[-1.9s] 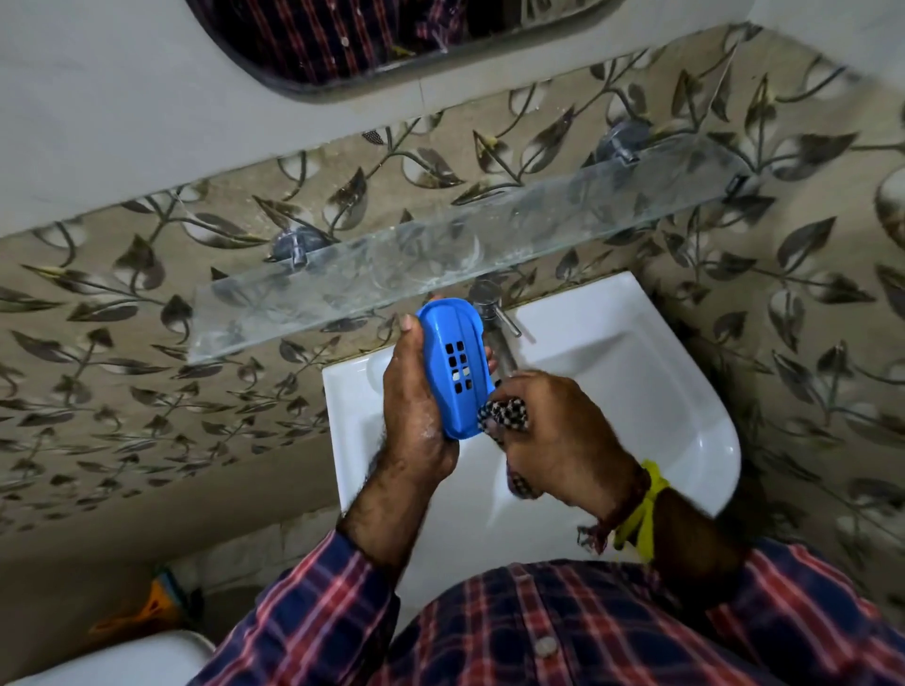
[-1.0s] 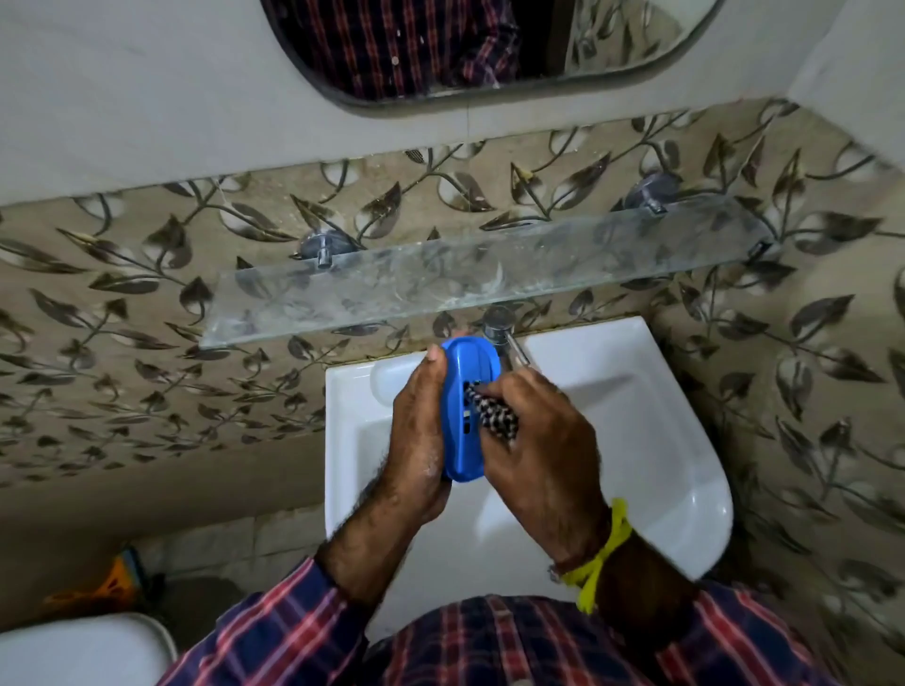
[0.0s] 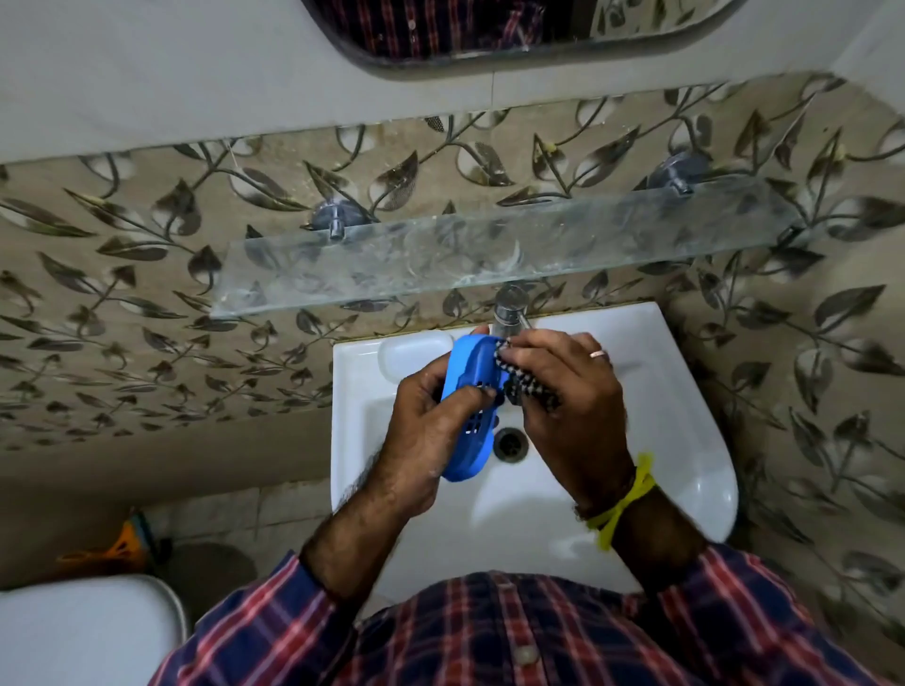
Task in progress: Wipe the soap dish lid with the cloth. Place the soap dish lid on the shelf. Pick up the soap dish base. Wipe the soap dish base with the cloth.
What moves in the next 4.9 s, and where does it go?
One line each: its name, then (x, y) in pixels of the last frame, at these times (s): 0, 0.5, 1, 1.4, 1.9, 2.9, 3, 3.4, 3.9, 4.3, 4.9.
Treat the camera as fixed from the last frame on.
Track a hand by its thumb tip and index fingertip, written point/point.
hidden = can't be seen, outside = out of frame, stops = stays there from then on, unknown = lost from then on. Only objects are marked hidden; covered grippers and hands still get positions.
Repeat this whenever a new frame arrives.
blue slotted soap dish half: (471, 405) (452, 401) (454, 373) (450, 235) (449, 238) (436, 239) stops
black and white checkered cloth: (522, 382) (508, 414) (534, 413) (511, 392) (521, 398) (560, 441) (566, 441) (583, 435) (539, 454) (519, 463) (521, 439)
white soap dish half with printed logo: (413, 354) (413, 354) (413, 354) (413, 354) (413, 354) (421, 357) (426, 366) (461, 413) (500, 418) (490, 449) (490, 427)
left hand: (487, 392)/(500, 351) (463, 375)/(464, 355) (451, 333)/(470, 335) (486, 277)/(435, 196) (473, 279)/(446, 175) (423, 389)/(394, 335) (420, 394)/(408, 343) (436, 434)/(451, 381) (522, 439)/(512, 365) (482, 386)/(508, 369) (481, 371)/(512, 364)
right hand: (535, 368)/(513, 348) (500, 408)/(486, 383) (540, 390)/(530, 375) (525, 358)/(511, 351) (532, 366)/(520, 359) (564, 415)/(562, 403) (569, 414)/(568, 404) (583, 409)/(594, 400) (506, 415)/(515, 405) (492, 418)/(492, 414) (495, 393)/(491, 399)

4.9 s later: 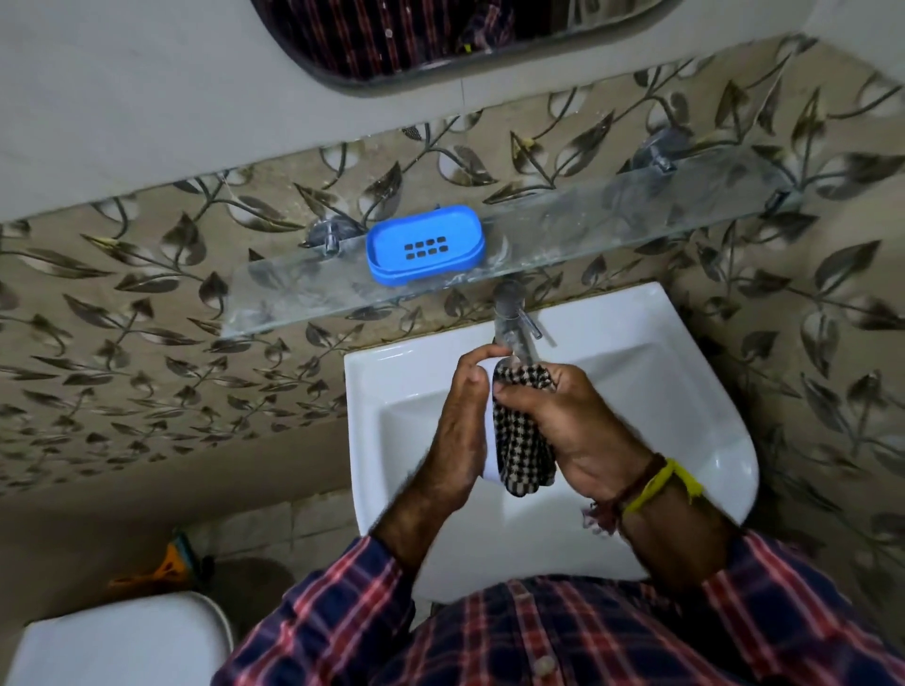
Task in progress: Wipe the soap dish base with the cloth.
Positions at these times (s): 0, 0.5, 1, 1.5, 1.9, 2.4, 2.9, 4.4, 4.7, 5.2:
black and white checkered cloth: (522, 429) (533, 426) (536, 446) (536, 451) (519, 450) (513, 449) (514, 427) (511, 455) (517, 463) (503, 458)
white soap dish half with printed logo: (489, 419) (495, 409) (505, 384) (502, 391) (481, 409) (477, 404) (476, 401) (469, 413) (478, 411) (467, 427)
left hand: (478, 367)/(509, 357) (485, 348)/(515, 345) (501, 327)/(530, 328) (465, 334)/(484, 306) (461, 376)/(496, 360) (452, 366)/(494, 371) (453, 347)/(491, 339) (443, 380)/(484, 355) (451, 370)/(494, 375) (410, 344)/(498, 385)
right hand: (494, 387)/(490, 393) (499, 389)/(491, 394) (501, 426)/(497, 432) (492, 416)/(498, 426) (490, 396)/(472, 403) (473, 406)/(474, 419) (480, 381)/(470, 383) (480, 397)/(462, 405) (475, 414)/(469, 430) (459, 437)/(469, 444)

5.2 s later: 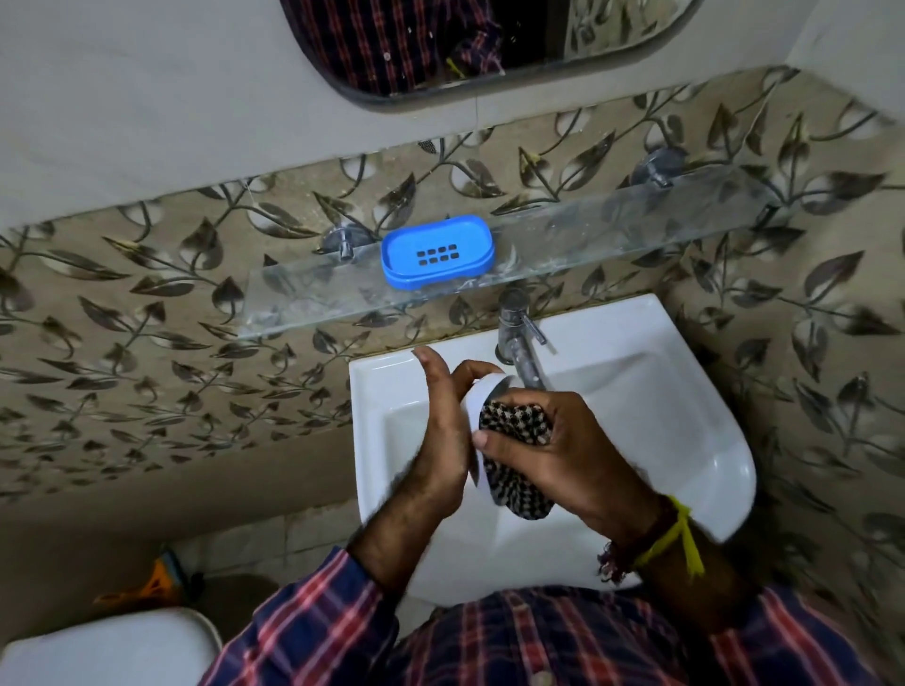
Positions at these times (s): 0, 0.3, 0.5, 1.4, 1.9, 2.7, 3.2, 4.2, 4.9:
black and white checkered cloth: (518, 453) (515, 443) (500, 446) (489, 427) (474, 438) (490, 381) (489, 385) (491, 412) (464, 435)
white soap dish half with printed logo: (481, 424) (484, 439) (476, 398) (483, 402) (466, 398) (474, 389) (473, 395) (449, 383) (431, 443)
left hand: (429, 342)/(509, 385) (456, 378)/(522, 385) (434, 350)/(494, 364) (435, 366)/(508, 371) (413, 358)/(495, 373) (438, 337)/(499, 340) (451, 338)/(510, 346) (464, 354)/(449, 345) (436, 428)/(445, 414)
right hand: (474, 432)/(485, 440) (484, 399)/(485, 413) (476, 442)/(475, 449) (479, 437)/(469, 422) (461, 447)/(464, 448) (477, 383)/(491, 388) (482, 386)/(481, 385) (467, 410)/(458, 399) (474, 435)/(429, 407)

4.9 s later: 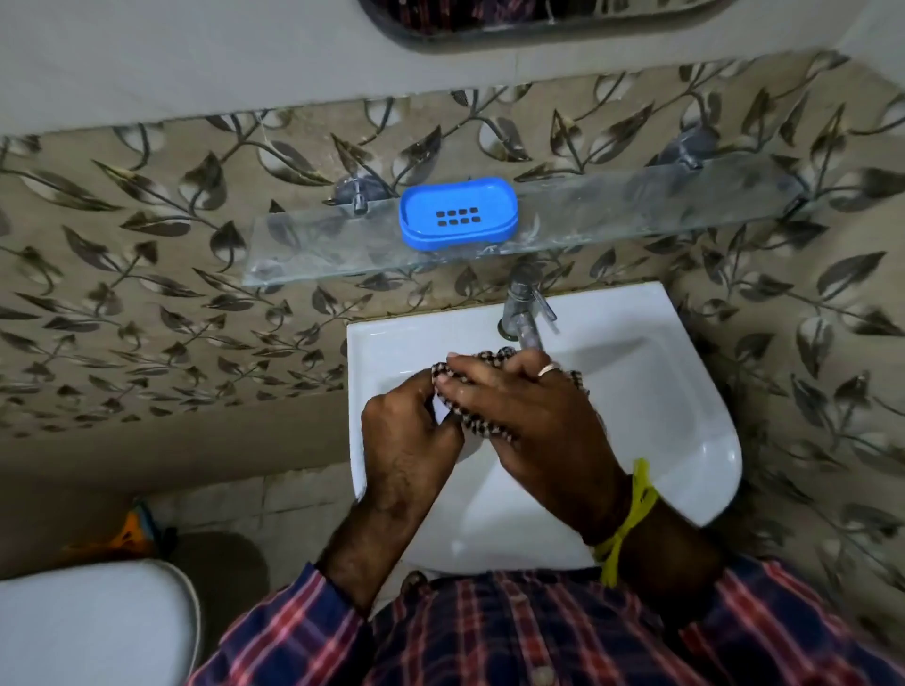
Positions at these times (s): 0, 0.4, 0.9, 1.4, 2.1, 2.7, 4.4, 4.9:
black and white checkered cloth: (478, 403) (491, 379) (516, 361) (521, 347) (520, 332) (524, 330) (509, 324) (497, 325)
white soap dish half with printed logo: (441, 409) (448, 393) (469, 378) (484, 377) (476, 359) (473, 329) (480, 372) (476, 367)
left hand: (447, 395)/(457, 381) (439, 379)/(442, 364) (453, 365)/(458, 346) (462, 362)/(463, 364) (470, 335)/(467, 340) (463, 301)/(449, 291) (452, 328)/(497, 330) (452, 308)/(504, 313)
right hand: (487, 404)/(445, 372) (495, 373)/(471, 335) (526, 361)/(504, 317) (535, 340)/(511, 309) (524, 333)/(508, 288) (506, 325)/(509, 287) (508, 333)/(487, 287) (497, 330)/(469, 291)

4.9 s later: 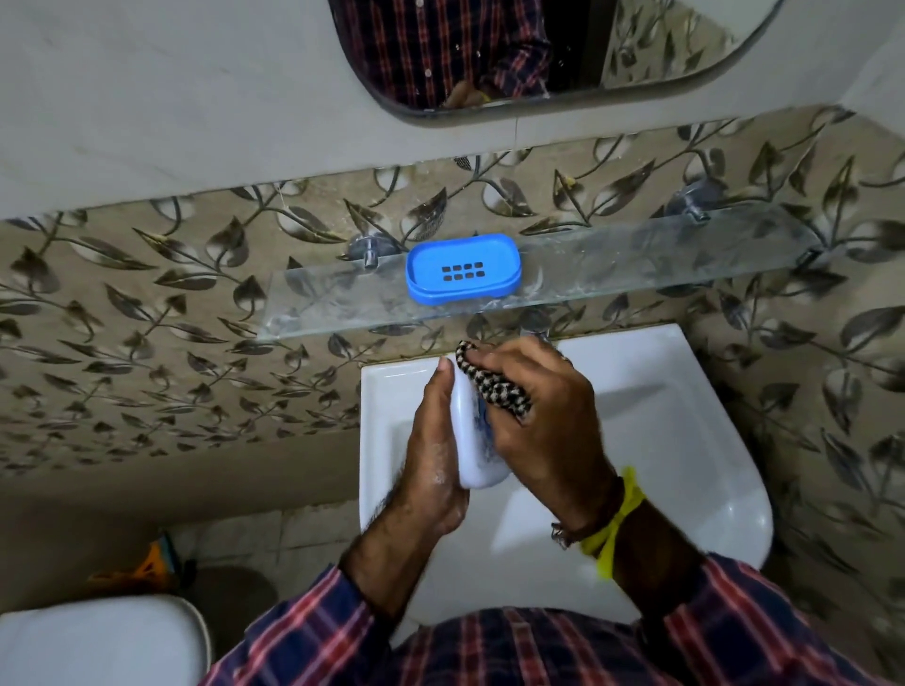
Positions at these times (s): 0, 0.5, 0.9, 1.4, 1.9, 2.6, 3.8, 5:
black and white checkered cloth: (495, 383) (489, 381) (476, 418) (500, 402) (493, 412) (461, 398) (457, 425) (606, 461)
white soap dish half with printed logo: (475, 424) (461, 398) (445, 372) (448, 379) (457, 397) (450, 416) (442, 421) (480, 434)
left hand: (452, 364)/(503, 371) (449, 340)/(501, 355) (410, 324)/(461, 317) (399, 331)/(470, 327) (422, 347)/(481, 341) (421, 359)/(486, 362) (425, 368)/(454, 363) (501, 441)/(460, 389)
right hand: (495, 389)/(467, 350) (494, 389)/(469, 352) (486, 423)/(457, 388) (507, 403)/(481, 372) (503, 418)/(475, 379) (470, 399)/(443, 360) (472, 419)/(438, 380) (602, 423)/(607, 416)

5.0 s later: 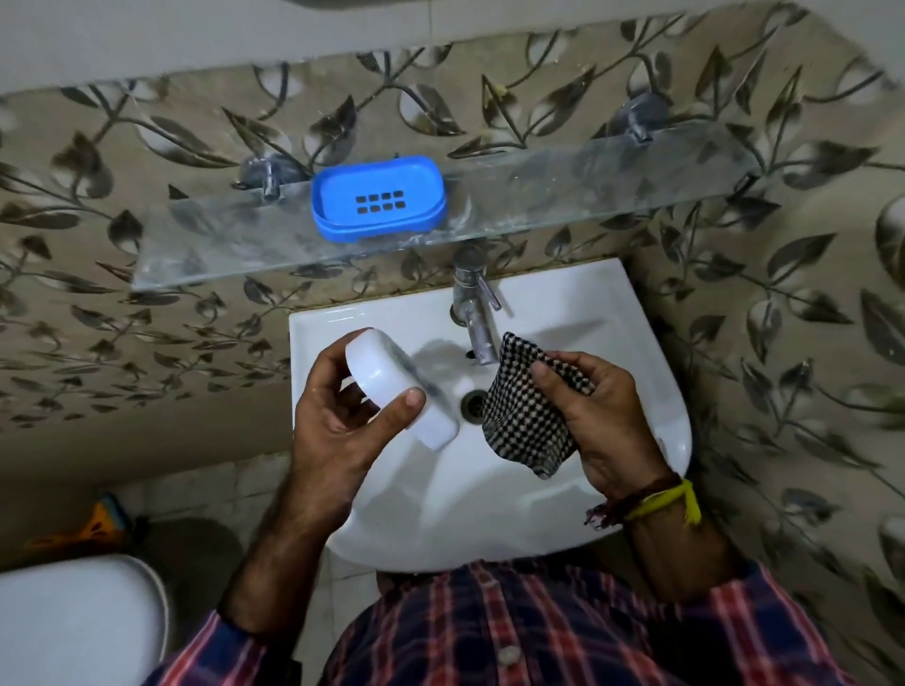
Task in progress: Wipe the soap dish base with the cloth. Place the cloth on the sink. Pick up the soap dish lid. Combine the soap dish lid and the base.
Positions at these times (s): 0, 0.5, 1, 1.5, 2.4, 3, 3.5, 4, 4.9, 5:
blue slotted soap dish half: (379, 198) (379, 198) (379, 198) (379, 198) (381, 186) (484, 306) (470, 334) (457, 338) (458, 353) (456, 356)
black and white checkered cloth: (532, 406) (468, 372) (335, 317) (340, 328) stops
white soap dish half with printed logo: (399, 386) (384, 388) (250, 406) (289, 387) (248, 385) (313, 330) (423, 332) (415, 340) (428, 353) (426, 356)
left hand: (418, 393)/(377, 337) (402, 420)/(340, 357) (265, 440)/(199, 387) (303, 421)/(244, 368) (200, 386)/(262, 366) (277, 324)/(327, 305) (423, 332)/(433, 302) (422, 331)/(395, 261) (408, 329)/(401, 270) (408, 333)/(403, 275)
right hand: (533, 365)/(539, 358) (465, 337)/(466, 333) (364, 299)/(359, 305) (411, 324)/(418, 304) (391, 222)/(422, 141) (509, 272)/(479, 244) (472, 293)/(471, 258) (451, 297)/(455, 261) (450, 310)/(441, 282) (443, 312)/(441, 283)

